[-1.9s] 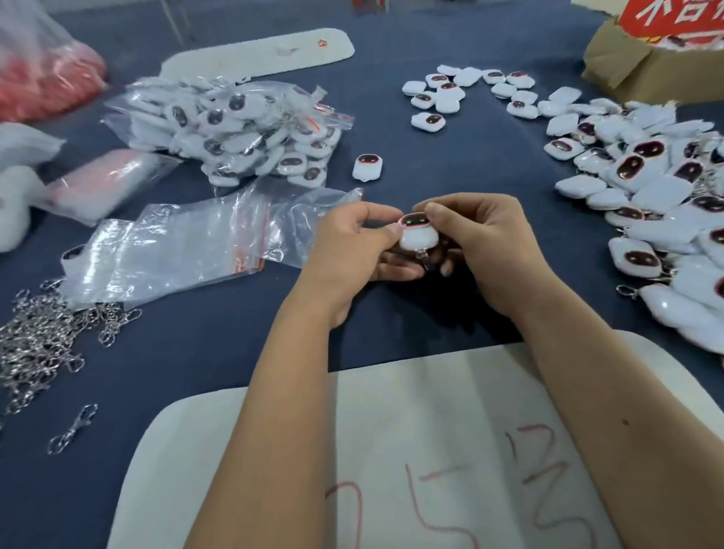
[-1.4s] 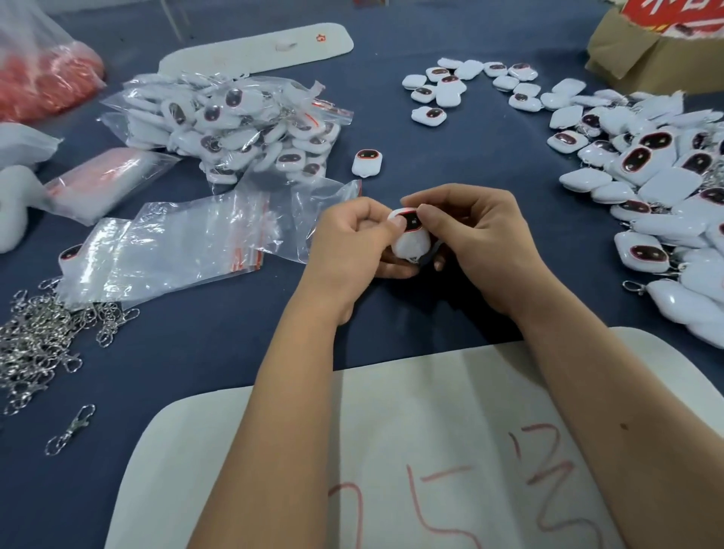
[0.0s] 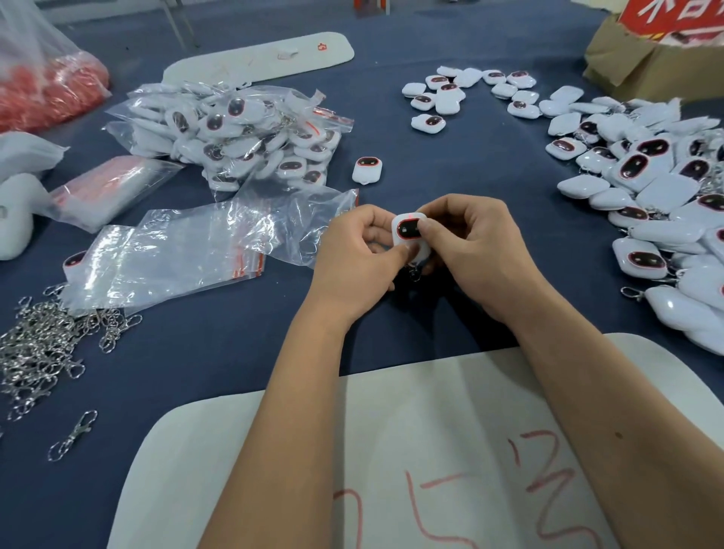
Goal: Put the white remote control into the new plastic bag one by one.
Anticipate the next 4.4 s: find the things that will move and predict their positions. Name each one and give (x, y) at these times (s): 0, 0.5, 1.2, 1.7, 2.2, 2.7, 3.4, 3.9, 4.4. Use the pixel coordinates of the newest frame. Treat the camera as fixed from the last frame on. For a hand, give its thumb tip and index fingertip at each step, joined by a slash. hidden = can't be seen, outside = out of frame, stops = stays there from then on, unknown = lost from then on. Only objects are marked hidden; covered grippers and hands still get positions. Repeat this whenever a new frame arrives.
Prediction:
clear zip bag with red seal: (296, 224) (296, 224) (303, 213) (335, 205) (346, 219) (355, 229) (307, 240) stops
white keychain remote: (411, 235) (409, 210) (408, 205) (394, 212) hidden hidden (304, 258) stops
white keychain remote: (611, 199) (611, 199) (611, 199) (611, 199) (611, 199) (530, 212) (421, 230) (418, 235) (408, 229)
white keychain remote: (583, 186) (583, 186) (583, 186) (583, 186) (583, 186) (531, 183) (510, 174) stops
left hand: (409, 245)/(401, 238) (412, 218)/(401, 209) (327, 230)/(333, 226) (380, 221)/(382, 221) (381, 203)/(385, 207) (378, 225)/(388, 195) (393, 209)/(409, 215) (403, 216)/(405, 232) (396, 213)/(398, 220)
right hand: (421, 220)/(413, 227) (421, 206)/(404, 219) (419, 208)/(410, 199) (398, 222)/(413, 202) (432, 219)/(404, 206) (544, 219)/(555, 190) (424, 193)/(432, 212) (424, 198)/(420, 213) (416, 212)/(408, 215)

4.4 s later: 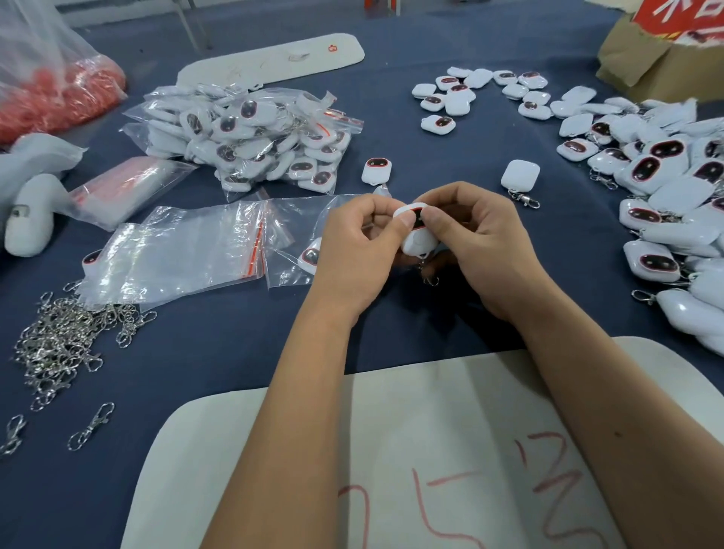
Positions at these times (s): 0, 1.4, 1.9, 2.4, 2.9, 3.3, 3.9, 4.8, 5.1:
clear zip bag with red seal: (316, 239) (316, 239) (320, 238) (336, 229) (346, 231) (305, 244) stops
white keychain remote: (313, 256) (313, 256) (308, 258) (312, 257) (310, 262) (290, 269) stops
white keychain remote: (416, 230) (417, 211) (435, 187) (405, 220) (383, 237) (364, 250) hidden hidden hidden
white keychain remote: (520, 175) (520, 175) (520, 175) (520, 175) (520, 175) (503, 181) (446, 198) (408, 214) (405, 211)
left hand: (404, 214)/(406, 220) (408, 205)/(405, 203) (399, 222)/(362, 213) (389, 216)/(388, 233) (390, 197)/(387, 221) (476, 250)/(467, 266) (395, 214)/(407, 224) (401, 200)/(408, 216) (397, 199)/(404, 208)
right hand: (424, 213)/(417, 215) (417, 229)/(414, 219) (446, 199)/(437, 190) (417, 220)/(420, 214) (451, 226)/(415, 223) (471, 217)/(487, 192) (450, 192)/(444, 187) (424, 212)/(410, 193) (423, 216)/(407, 189)

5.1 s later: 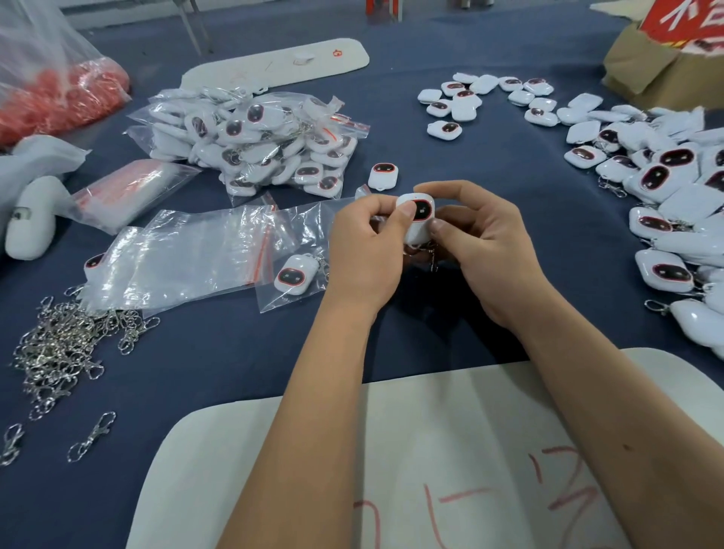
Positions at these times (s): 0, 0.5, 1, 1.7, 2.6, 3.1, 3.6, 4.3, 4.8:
clear zip bag with red seal: (312, 251) (312, 251) (312, 251) (317, 248) (340, 239) (358, 240) (378, 244) (323, 249) (310, 251)
white keychain remote: (295, 275) (295, 275) (295, 275) (289, 276) (308, 264) (319, 270) (335, 266) (283, 277) (279, 277)
white keychain remote: (415, 217) (430, 216) (426, 219) (428, 215) hidden hidden hidden hidden (334, 247)
left hand: (406, 205)/(412, 214) (416, 224)/(426, 211) (424, 236)/(423, 214) (381, 224)/(347, 218) (389, 192)/(394, 212) (402, 194)/(405, 203) (442, 199)/(443, 203) (392, 233)/(401, 236) (435, 228)/(437, 221)
right hand: (432, 223)/(416, 195) (438, 208)/(429, 206) (435, 212)/(427, 210) (429, 221)/(433, 199) (413, 247)/(390, 232) (422, 228)/(438, 228) (527, 192)/(515, 175) (532, 233)/(540, 193) (456, 196)/(449, 207)

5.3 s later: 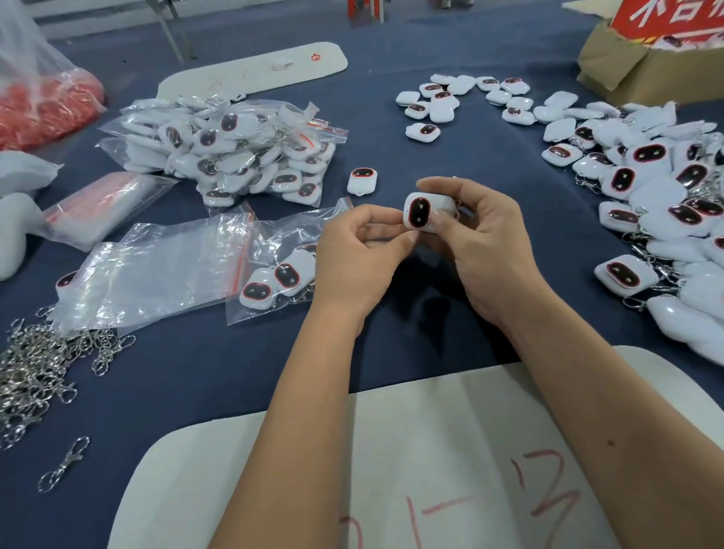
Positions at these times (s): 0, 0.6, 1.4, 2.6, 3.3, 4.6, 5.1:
clear zip bag with red seal: (287, 263) (287, 263) (287, 263) (287, 263) (281, 264) (311, 246) (321, 236)
white keychain remote: (260, 289) (260, 289) (260, 289) (260, 289) (247, 293) (274, 281) (277, 282)
white keychain remote: (294, 272) (294, 272) (294, 272) (294, 272) (270, 281) hidden hidden
white keychain remote: (428, 212) (405, 230) (399, 231) (410, 225) (403, 214) hidden hidden
left hand: (413, 235)/(407, 224) (387, 213)/(390, 225) (390, 224)/(393, 215) (385, 201)/(383, 204) (325, 235)/(334, 227) (355, 196)/(359, 195) (345, 187)/(349, 188)
right hand: (420, 211)/(419, 192) (410, 236)/(400, 215) (408, 238)/(406, 226) (404, 243)/(416, 227) (407, 229)/(413, 207) (411, 248)/(374, 217) (386, 231)/(383, 210)

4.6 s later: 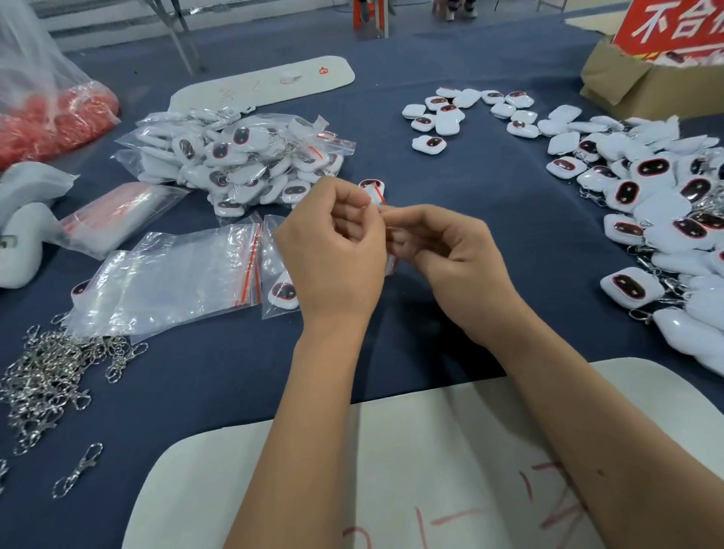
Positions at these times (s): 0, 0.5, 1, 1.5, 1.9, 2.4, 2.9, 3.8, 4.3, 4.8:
clear zip bag with red seal: (322, 258) (331, 248) (342, 262) (300, 267) (294, 269) (294, 269) (294, 269) (294, 269) (294, 269) (299, 267)
white keychain remote: (285, 291) (288, 292) (298, 288) (258, 295) stops
white keychain remote: hidden hidden (334, 283) (295, 286) (293, 286) (293, 286) (293, 286) (293, 286) (293, 286) (286, 288)
white keychain remote: hidden hidden (339, 263) (300, 265) stops
white keychain remote: (631, 288) (631, 288) (541, 281) (455, 274) (441, 276) (409, 242) (421, 253) (425, 241) (420, 230) (424, 229)
left hand: (365, 209)/(368, 208) (356, 201)/(359, 201) (452, 258)/(450, 265) (382, 252)/(391, 256) (395, 243)/(399, 254) (387, 221)/(395, 224) (407, 236)/(413, 247) (414, 230)/(415, 230) (409, 222)/(409, 225) (377, 230)/(342, 230)
right hand: (418, 259)/(383, 228) (394, 243)/(391, 222) (571, 251)/(582, 221) (465, 265)/(418, 251) (423, 234)/(439, 256) (415, 241)/(412, 245) (430, 231)/(421, 244) (433, 234)/(425, 231) (425, 231)/(421, 223) (425, 238)/(423, 233)

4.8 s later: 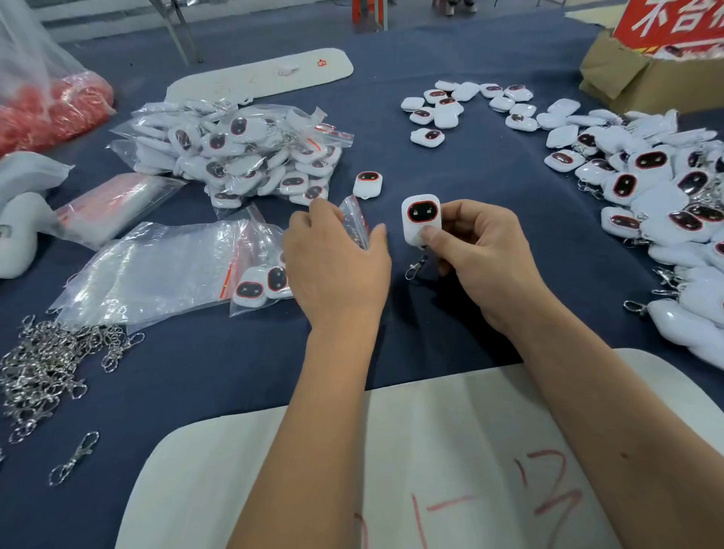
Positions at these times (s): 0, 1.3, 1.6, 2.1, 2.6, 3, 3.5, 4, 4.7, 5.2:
clear zip bag with red seal: (296, 258) (339, 247) (352, 251) (306, 266) stops
white keychain remote: (251, 288) (291, 272) (298, 274) (273, 293) stops
white keychain remote: (283, 280) hidden (324, 273) (306, 286) stops
white keychain remote: (422, 220) hidden hidden (323, 238) stops
white keychain remote: (622, 222) (622, 222) (591, 215) (547, 205) (438, 207) (433, 216) (428, 233) stops
left hand: (375, 221)/(340, 221) (384, 206)/(388, 199) (412, 208)/(406, 216) (466, 268)/(462, 257) (408, 226)/(414, 224) (408, 231)/(410, 234) (404, 225)/(416, 232) (408, 229)/(414, 234) (409, 223)/(411, 225) (414, 221)/(413, 224)
right hand: (423, 229)/(421, 225) (405, 259)/(368, 244) (554, 209)/(564, 187) (531, 217)/(537, 187) (439, 223)/(436, 188) (439, 204)/(438, 204) (441, 210)/(422, 218) (437, 214)/(423, 214) (432, 220)/(420, 220) (433, 218)/(422, 223)

